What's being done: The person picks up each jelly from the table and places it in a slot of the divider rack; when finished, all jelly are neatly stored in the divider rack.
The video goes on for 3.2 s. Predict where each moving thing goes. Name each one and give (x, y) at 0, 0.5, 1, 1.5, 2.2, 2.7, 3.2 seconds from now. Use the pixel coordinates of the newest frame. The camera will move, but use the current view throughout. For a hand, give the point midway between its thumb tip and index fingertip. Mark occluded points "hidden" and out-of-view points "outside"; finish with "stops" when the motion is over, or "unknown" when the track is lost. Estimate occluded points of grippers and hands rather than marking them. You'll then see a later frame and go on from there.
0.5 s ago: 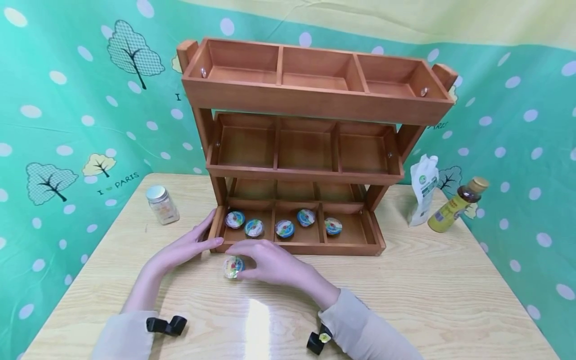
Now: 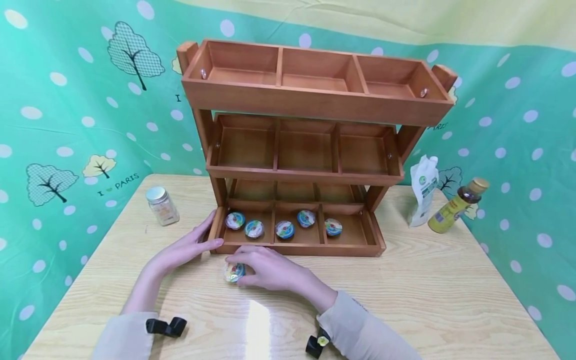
small jelly cup with colorful lid: (234, 271) (237, 273) (244, 265) (280, 245) (342, 210) (353, 209) (353, 215)
right hand: (225, 274) (228, 277) (235, 271) (273, 250) (337, 214) (348, 210) (349, 217)

